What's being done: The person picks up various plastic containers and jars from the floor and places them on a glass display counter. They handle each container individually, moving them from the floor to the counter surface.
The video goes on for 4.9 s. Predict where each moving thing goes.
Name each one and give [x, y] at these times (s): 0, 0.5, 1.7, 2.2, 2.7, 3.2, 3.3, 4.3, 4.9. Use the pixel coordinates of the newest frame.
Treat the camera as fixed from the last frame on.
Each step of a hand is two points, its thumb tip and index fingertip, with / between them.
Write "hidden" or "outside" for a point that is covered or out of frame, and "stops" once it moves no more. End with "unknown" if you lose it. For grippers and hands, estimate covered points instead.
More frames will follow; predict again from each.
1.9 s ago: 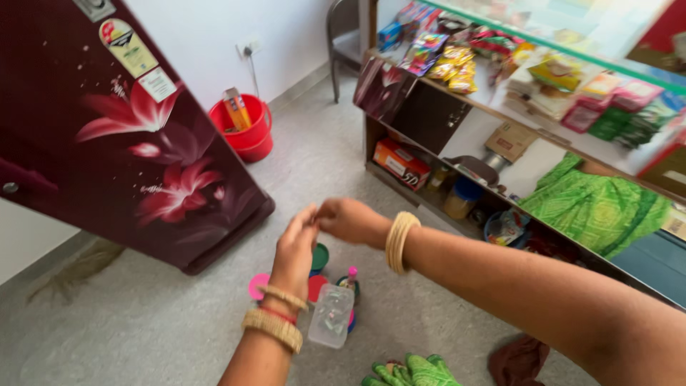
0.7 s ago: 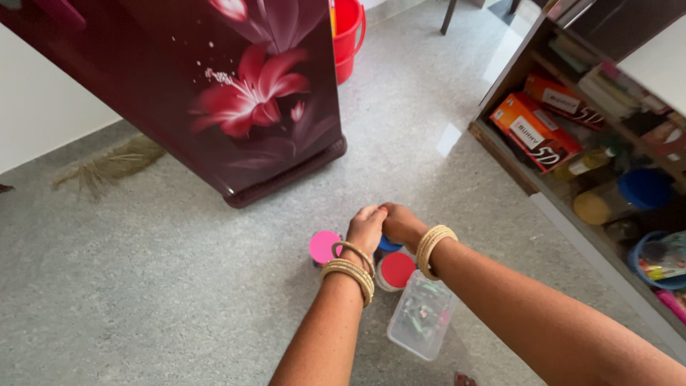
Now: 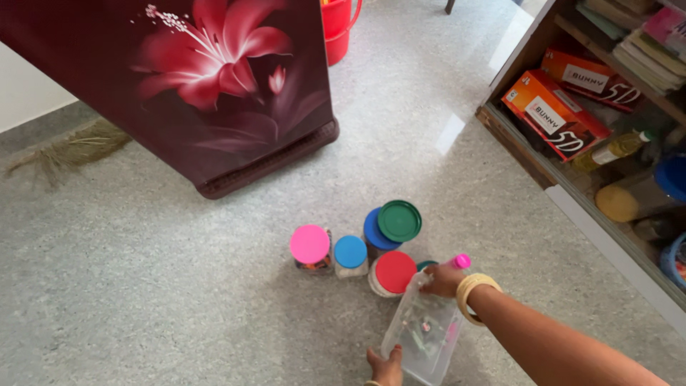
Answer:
clear rectangular plastic box: [424, 329] [412, 285] hidden hidden hidden hidden hidden hidden hidden
left hand: [398, 337]/[378, 339] [373, 284]/[356, 280] unknown
right hand: [421, 290]/[426, 271] [422, 248]/[427, 231] unknown

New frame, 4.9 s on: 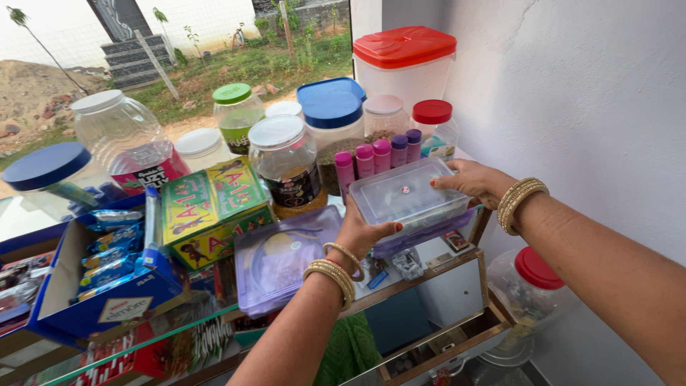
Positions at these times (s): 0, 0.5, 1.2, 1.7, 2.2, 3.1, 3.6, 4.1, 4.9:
clear rectangular plastic box: [407, 197] [411, 197] [411, 192] [415, 177] stops
left hand: [402, 227]/[371, 188] [405, 223]/[368, 182] [413, 217]/[377, 186] [377, 235]/[341, 187] outside/[97, 350] outside outside outside outside
right hand: [431, 183]/[441, 170] [434, 183]/[441, 170] [423, 191]/[438, 162] [352, 208]/[359, 174] outside/[91, 370] unknown

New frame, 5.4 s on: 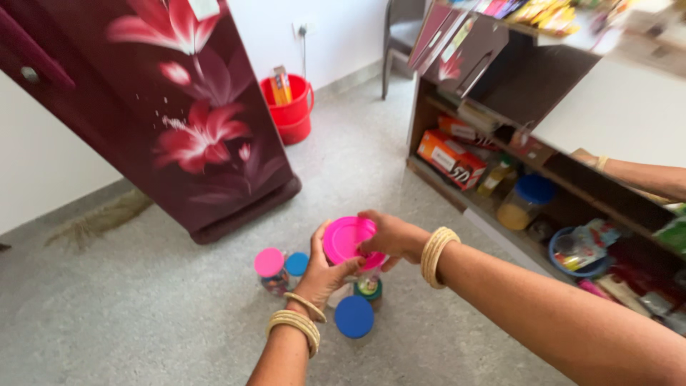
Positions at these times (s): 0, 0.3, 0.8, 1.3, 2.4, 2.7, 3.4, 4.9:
small round container with magenta lid: [353, 243] [405, 161] outside hidden hidden hidden hidden hidden
left hand: [362, 262]/[331, 222] [402, 170]/[369, 137] outside unknown
right hand: [359, 250]/[361, 215] [413, 161]/[417, 133] outside unknown

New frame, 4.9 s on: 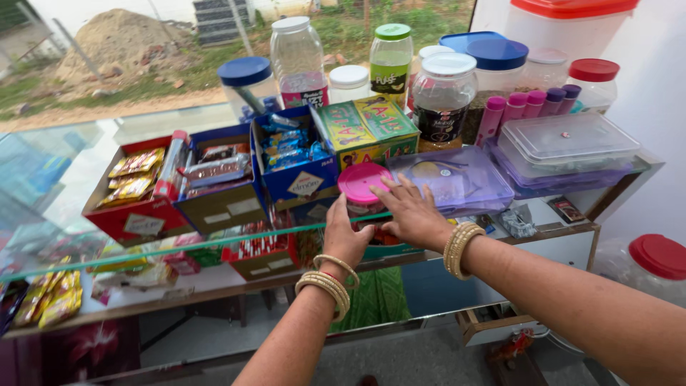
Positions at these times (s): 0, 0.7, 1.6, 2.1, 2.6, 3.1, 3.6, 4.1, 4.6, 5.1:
small round container with magenta lid: [364, 187] [381, 204] hidden hidden hidden hidden hidden hidden hidden hidden
left hand: [372, 227]/[341, 193] [307, 276]/[283, 248] outside outside outside outside outside outside outside outside
right hand: [384, 230]/[374, 186] [308, 285]/[283, 249] outside outside outside outside outside outside outside outside

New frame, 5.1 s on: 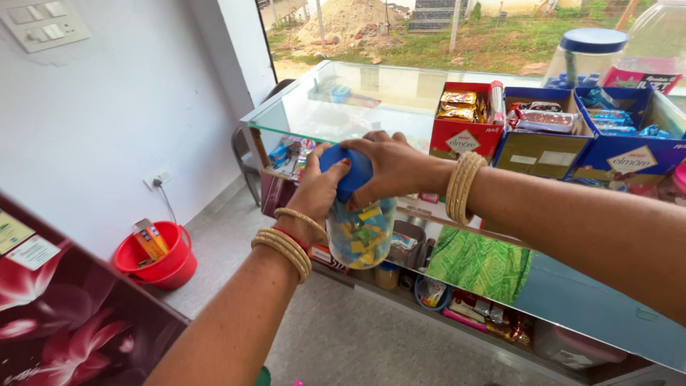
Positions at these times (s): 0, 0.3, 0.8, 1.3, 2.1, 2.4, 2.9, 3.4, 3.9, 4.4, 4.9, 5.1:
blue-lidded jar of blue and yellow candies: [358, 209] [356, 148] [359, 79] [380, 61] [429, 38] [449, 36] [482, 33] [492, 32] [502, 30] [505, 33] [509, 41] [510, 41]
left hand: [345, 160]/[332, 144] [350, 103]/[337, 92] [359, 48]/[351, 42] [376, 41]/[368, 37] [435, 17]/[428, 15] [459, 12]/[453, 10] [496, 9]/[486, 10] [510, 11]/[495, 6] [522, 13]/[504, 7] [526, 12]/[516, 4] [531, 27]/[524, 22] [528, 32]/[528, 23]
right hand: [355, 210]/[343, 147] [353, 141]/[349, 92] [357, 74]/[363, 39] [375, 62]/[379, 35] [429, 36]/[436, 11] [452, 33]/[462, 5] [492, 32]/[494, 2] [506, 30]/outside [518, 32]/[513, 1] [523, 33]/[517, 1] [528, 39]/[524, 16] [527, 39]/[524, 16]

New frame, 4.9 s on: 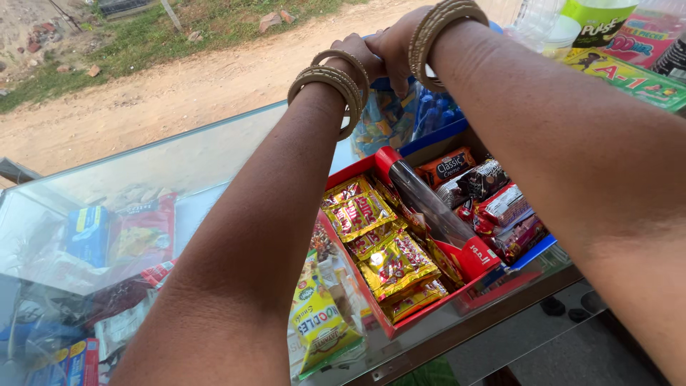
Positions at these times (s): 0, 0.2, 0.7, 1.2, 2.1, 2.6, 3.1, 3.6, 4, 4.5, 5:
blue-lidded jar of blue and yellow candies: [379, 109] [381, 109] [384, 108] [386, 107] [450, 108] hidden hidden hidden hidden hidden hidden
left hand: [392, 77]/[368, 65] [390, 83]/[371, 64] [388, 79]/[367, 66] [383, 81]/[363, 69] [235, 290]/[221, 282] outside outside outside outside outside outside
right hand: [405, 100]/[367, 58] [405, 100]/[368, 59] [409, 96]/[368, 59] [401, 104]/[360, 63] [283, 283]/[231, 248] outside outside outside outside outside outside

